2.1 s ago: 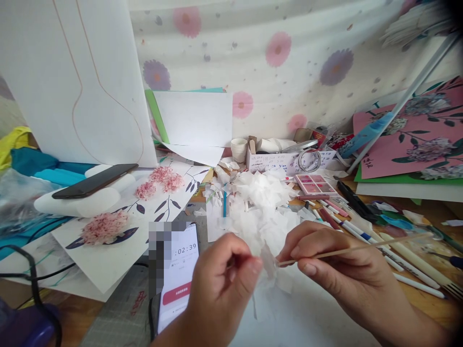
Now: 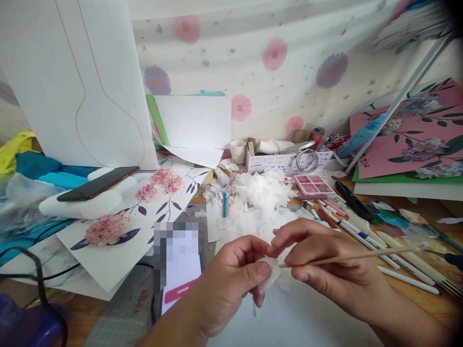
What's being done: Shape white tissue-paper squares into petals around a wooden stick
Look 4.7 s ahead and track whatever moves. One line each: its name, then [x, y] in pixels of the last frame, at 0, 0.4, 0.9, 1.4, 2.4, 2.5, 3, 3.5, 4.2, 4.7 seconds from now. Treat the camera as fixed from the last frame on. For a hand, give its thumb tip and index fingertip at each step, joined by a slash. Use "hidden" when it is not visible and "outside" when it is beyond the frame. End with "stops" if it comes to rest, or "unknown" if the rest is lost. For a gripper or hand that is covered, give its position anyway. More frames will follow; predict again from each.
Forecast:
flat wooden stick: [354, 255] [328, 253] [362, 258] [360, 261] [365, 266] [365, 265] [365, 261] [366, 263] [367, 269] [367, 301]
white tissue-paper square: [269, 274] [268, 269] [271, 275] [269, 274] [270, 275] [270, 275] [270, 276] [270, 276] [269, 264] [267, 258]
left hand: [274, 262]/[274, 256] [274, 270]/[273, 276] [278, 278]/[274, 281] [278, 278]/[274, 278] [278, 278]/[273, 276] [277, 278]/[273, 276] [278, 279]/[275, 279] [278, 280]/[273, 281] [272, 262]/[258, 265] [274, 269]/[266, 276]
right hand: [293, 270]/[291, 273] [310, 266]/[306, 261] [312, 278]/[298, 276] [303, 281]/[296, 279] [307, 279]/[297, 283] [306, 278]/[299, 283] [306, 279]/[303, 285] [304, 278]/[301, 286] [296, 273]/[291, 279] [288, 279]/[275, 278]

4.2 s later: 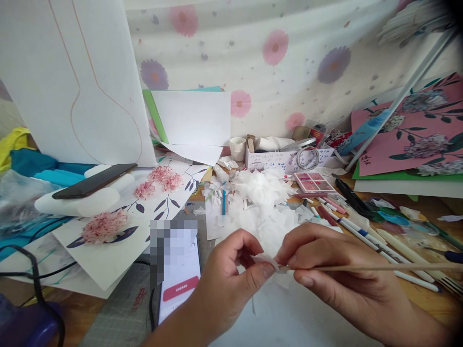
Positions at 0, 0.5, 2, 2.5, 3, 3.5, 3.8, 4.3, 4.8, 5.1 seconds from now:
flat wooden stick: [370, 269] [369, 301] [335, 241] [323, 253] [362, 264] [366, 265] [357, 265] [337, 241] [321, 231] [303, 206]
white tissue-paper square: [268, 262] [266, 256] [260, 250] [259, 255] [254, 262] [255, 261] [253, 256] [264, 247] [265, 247] [275, 222]
left hand: [271, 261]/[257, 263] [274, 268]/[264, 274] [266, 256]/[242, 275] [265, 256]/[258, 252] [266, 261]/[263, 269] [267, 261]/[260, 268] [264, 256]/[259, 258] [244, 232]/[248, 243] [255, 248]/[250, 261] [242, 234]/[237, 243]
right hand: [296, 272]/[290, 278] [287, 278]/[274, 277] [282, 251]/[281, 255] [299, 261]/[297, 261] [308, 278]/[298, 269] [300, 278]/[292, 273] [292, 271]/[288, 277] [285, 253]/[277, 259] [281, 247]/[278, 253] [280, 219]/[282, 226]

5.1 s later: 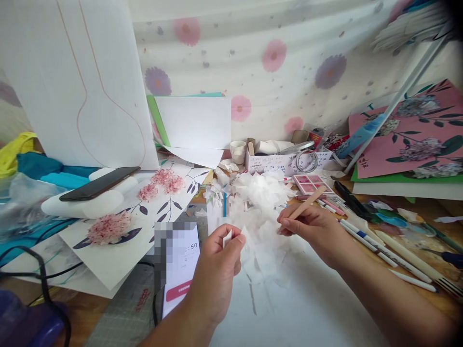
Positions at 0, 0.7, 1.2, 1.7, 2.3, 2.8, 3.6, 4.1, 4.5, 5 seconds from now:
flat wooden stick: [302, 207] [325, 237] [295, 284] [267, 332] [293, 232] [296, 228] [336, 256] [358, 263] stops
white tissue-paper square: hidden hidden [242, 332] [229, 326] [263, 261] [265, 258] [264, 271] stops
left hand: [244, 235]/[238, 244] [254, 256]/[265, 235] [241, 251]/[241, 234] [232, 237]/[229, 229] [265, 258]/[265, 247] [262, 261]/[266, 248] [272, 258]/[263, 263] [269, 257]/[266, 268] stops
right hand: [279, 220]/[282, 227] [283, 252]/[280, 256] [268, 332]/[273, 332] [242, 339]/outside [278, 247]/[277, 251] [281, 239]/[280, 247] [303, 271]/[296, 262] [302, 276]/[291, 264] [300, 277]/[290, 265] [300, 275]/[288, 265]

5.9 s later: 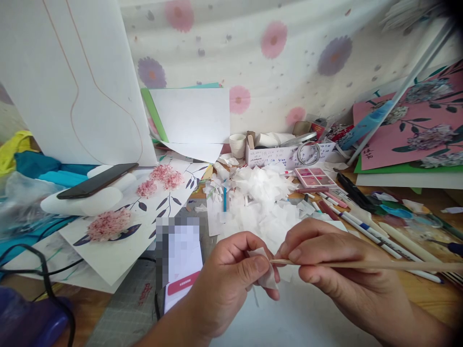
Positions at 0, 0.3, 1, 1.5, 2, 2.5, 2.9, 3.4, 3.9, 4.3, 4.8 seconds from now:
flat wooden stick: [364, 265] [364, 264] [337, 253] [328, 235] [306, 210] [298, 197] [297, 204] [291, 222] [289, 221] [285, 225] [294, 233]
white tissue-paper square: [263, 268] [263, 268] [261, 257] [262, 244] [269, 234] hidden hidden hidden hidden hidden hidden
left hand: [272, 258]/[269, 266] [272, 255]/[270, 264] [260, 245]/[261, 252] [253, 241]/[247, 248] [249, 231]/[248, 239] [234, 210]/[229, 220] [244, 222]/[239, 232] [252, 240]/[250, 251] [262, 256]/[255, 251] [260, 249]/[255, 247] [249, 246]/[244, 244]
right hand: [305, 275]/[288, 267] [303, 275]/[289, 269] [282, 266]/[279, 273] [280, 251]/[279, 261] [278, 226]/[280, 234] [280, 208]/[283, 213] [281, 221]/[284, 227] [271, 239]/[273, 247] [271, 242]/[274, 246] [272, 248]/[273, 250] [281, 263]/[289, 266]

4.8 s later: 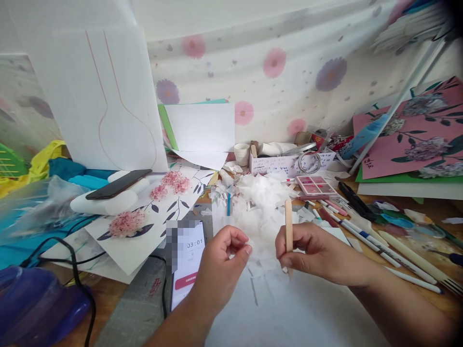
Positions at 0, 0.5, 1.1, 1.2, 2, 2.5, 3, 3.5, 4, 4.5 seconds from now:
flat wooden stick: [289, 234] [276, 233] [276, 238] [276, 239] [431, 305] outside outside outside outside outside
left hand: [249, 245]/[245, 244] [249, 252]/[251, 251] [269, 271]/[262, 260] [265, 262]/[261, 265] [259, 269]/[264, 271] [254, 264]/[261, 259] [245, 239]/[248, 238] [260, 253]/[257, 257] [267, 268]/[268, 273] [268, 268]/[269, 273]
right hand: [277, 260]/[284, 263] [262, 253]/[266, 256] [266, 259]/[276, 266] [266, 258]/[278, 268] unknown

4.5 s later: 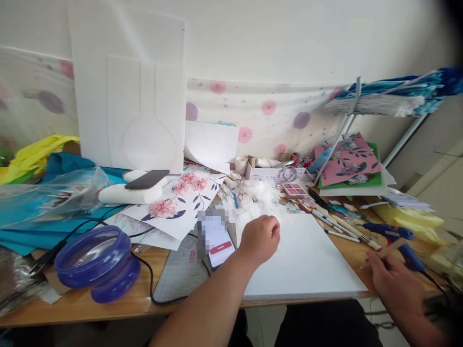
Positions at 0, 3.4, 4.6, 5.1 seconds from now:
flat wooden stick: [385, 252] outside outside outside
blue hot glue gun: [396, 237] hidden outside [445, 344]
left hand: [277, 227]/[277, 230] [378, 290]/[392, 305] outside [391, 285]/[396, 286]
right hand: [367, 249]/[368, 259] outside outside unknown

